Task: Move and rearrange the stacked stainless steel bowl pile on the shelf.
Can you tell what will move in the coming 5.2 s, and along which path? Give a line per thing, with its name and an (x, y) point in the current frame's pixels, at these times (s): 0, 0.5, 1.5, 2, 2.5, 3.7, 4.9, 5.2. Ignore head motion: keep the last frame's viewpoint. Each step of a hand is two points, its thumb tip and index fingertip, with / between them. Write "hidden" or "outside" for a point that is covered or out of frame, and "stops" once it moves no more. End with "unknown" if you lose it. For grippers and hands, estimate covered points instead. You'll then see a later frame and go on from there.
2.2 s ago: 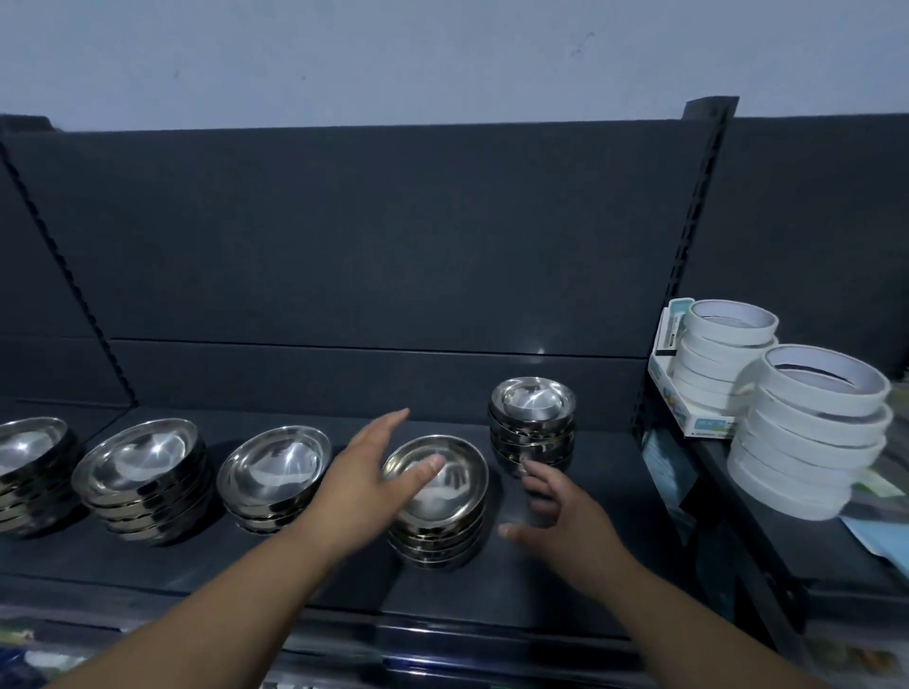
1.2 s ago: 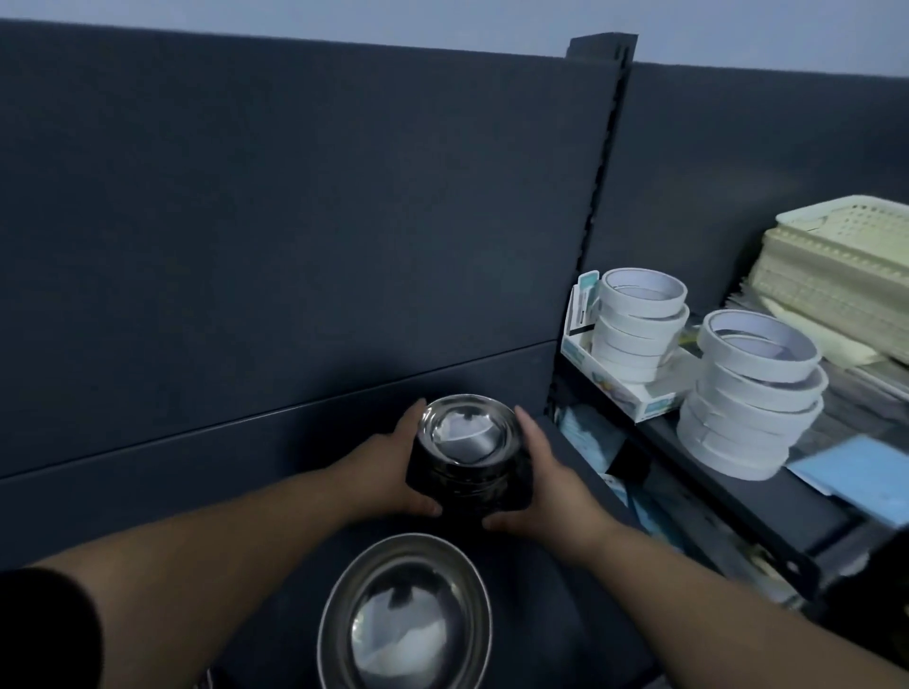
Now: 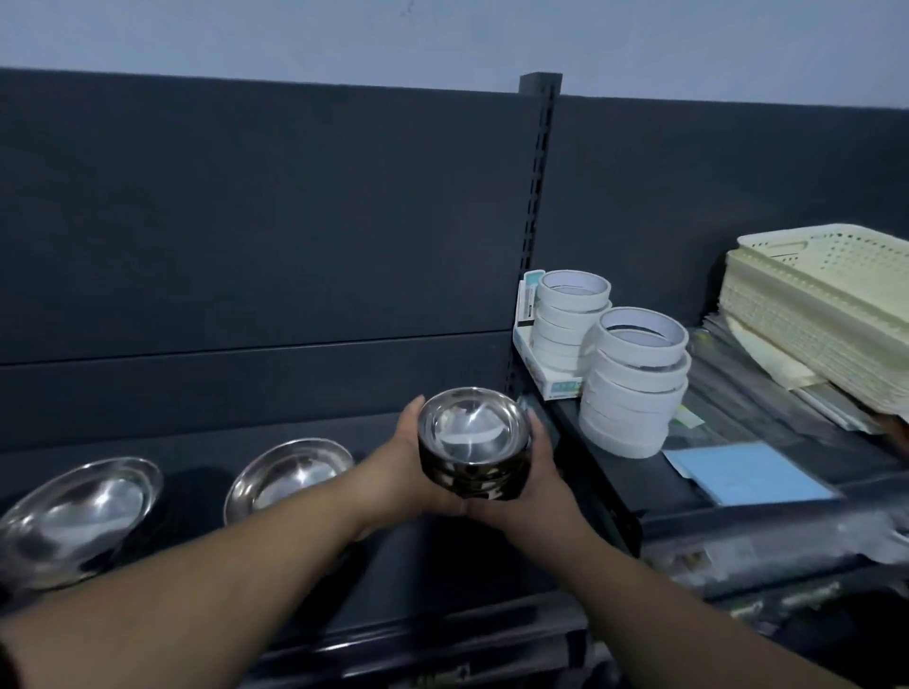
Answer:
stack of stainless steel bowls: (474, 442) (472, 486) (464, 493) stops
left hand: (474, 514)/(420, 392) (500, 563)/(415, 444) (478, 537)/(423, 450) (492, 546)/(426, 466) (484, 539)/(424, 460) (482, 565)/(430, 471) (474, 553)/(425, 465) (473, 551)/(431, 475)
right hand: (455, 509)/(522, 406) (481, 561)/(505, 459) (493, 533)/(495, 469) (499, 550)/(499, 467) (496, 560)/(504, 472) (496, 560)/(510, 463) (521, 485)/(496, 466) (523, 482)/(498, 459)

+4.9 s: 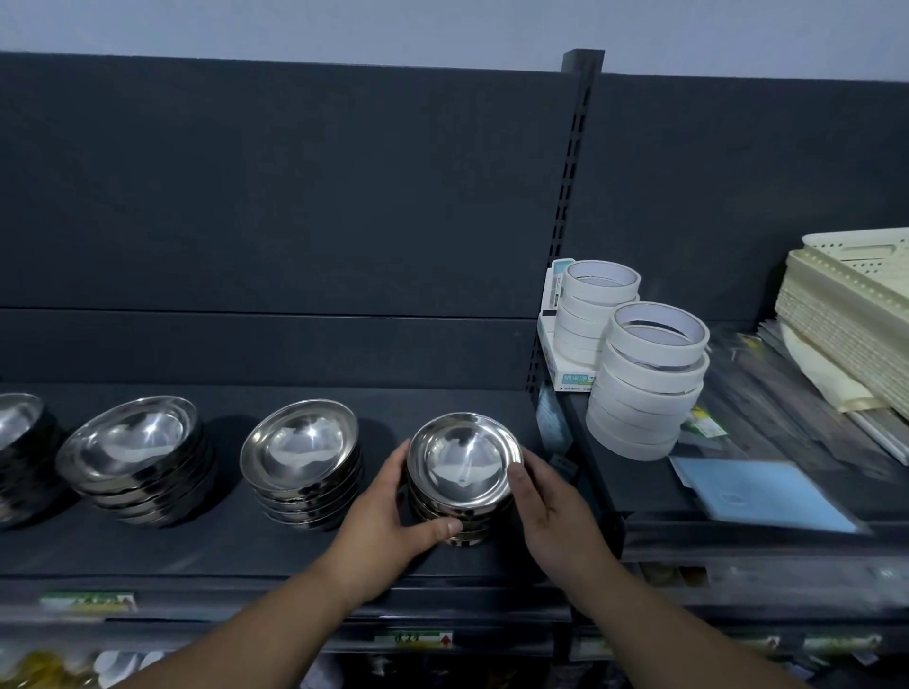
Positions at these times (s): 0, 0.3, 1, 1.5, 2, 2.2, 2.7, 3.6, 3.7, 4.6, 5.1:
stack of stainless steel bowls: (463, 476) (462, 473) (465, 460) (464, 447) stops
left hand: (457, 527)/(422, 438) (456, 525)/(425, 447) (458, 519)/(426, 432) (463, 488)/(410, 413) (461, 484)/(413, 410) (464, 486)/(415, 411) (455, 488)/(414, 422) (461, 485)/(413, 396) (457, 482)/(416, 396) (466, 514)/(416, 428) (465, 496)/(416, 418)
right hand: (508, 469)/(490, 448) (508, 465)/(493, 442) (483, 522)/(503, 445) (475, 525)/(503, 443) (464, 501)/(503, 424) (475, 483)/(503, 424) (496, 464)/(518, 421) (489, 455)/(514, 412) (489, 449)/(514, 411) (501, 456)/(501, 425) (503, 452)/(516, 419)

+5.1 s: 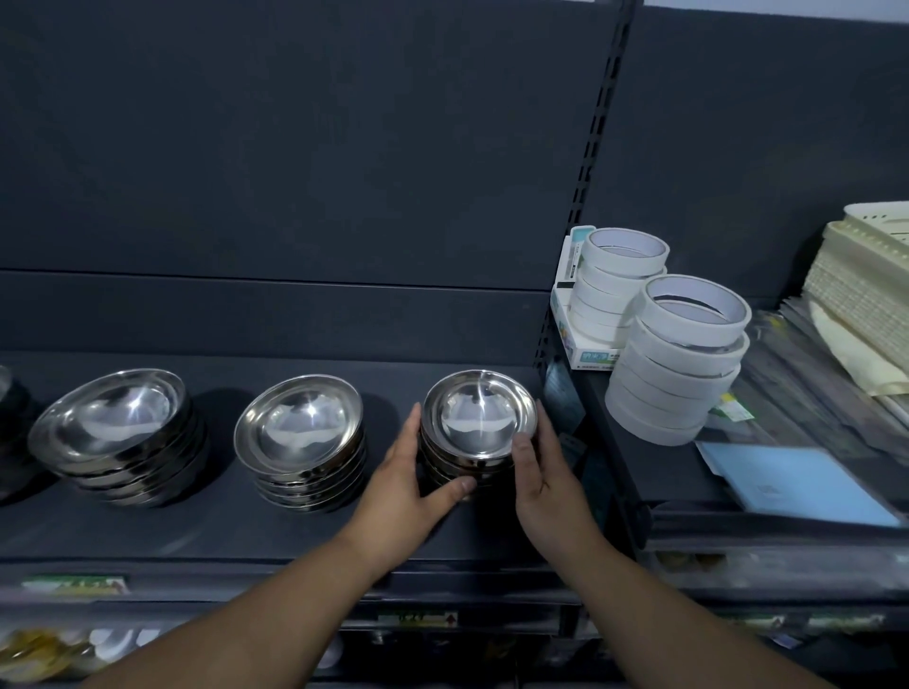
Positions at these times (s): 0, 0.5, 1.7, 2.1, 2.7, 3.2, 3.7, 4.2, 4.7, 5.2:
stack of stainless steel bowls: (121, 436) (121, 436) (121, 436) (121, 436) (121, 436) (126, 435) (138, 433) stops
left hand: (478, 481)/(423, 396) (474, 486)/(424, 401) (478, 478)/(419, 405) (413, 541)/(394, 505) (128, 506)/(49, 461) (148, 502)/(107, 435) (156, 513)/(80, 452) outside outside outside
right hand: (518, 434)/(530, 398) (520, 445)/(529, 401) (492, 475)/(528, 409) (479, 540)/(497, 553) (260, 527)/(383, 443) (264, 497)/(372, 432) (274, 509)/(364, 467) (139, 574)/(177, 539) outside/(26, 462) outside/(33, 444)

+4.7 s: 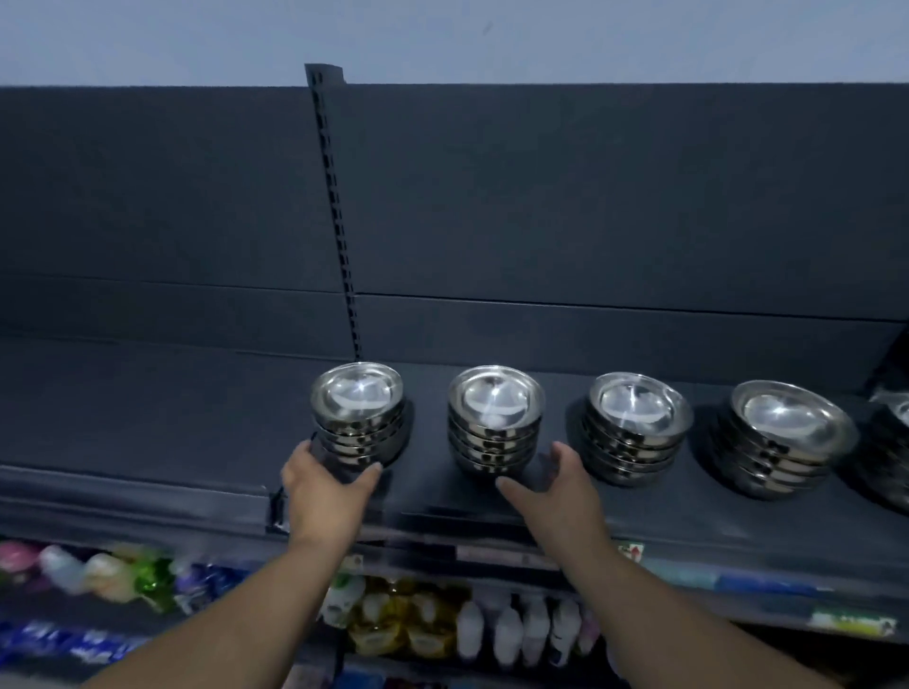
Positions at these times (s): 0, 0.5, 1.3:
left hand: (378, 465)/(309, 440) (377, 461)/(336, 408) (383, 455)/(341, 391)
right hand: (494, 481)/(548, 442) (470, 468)/(537, 429) (452, 461)/(533, 413)

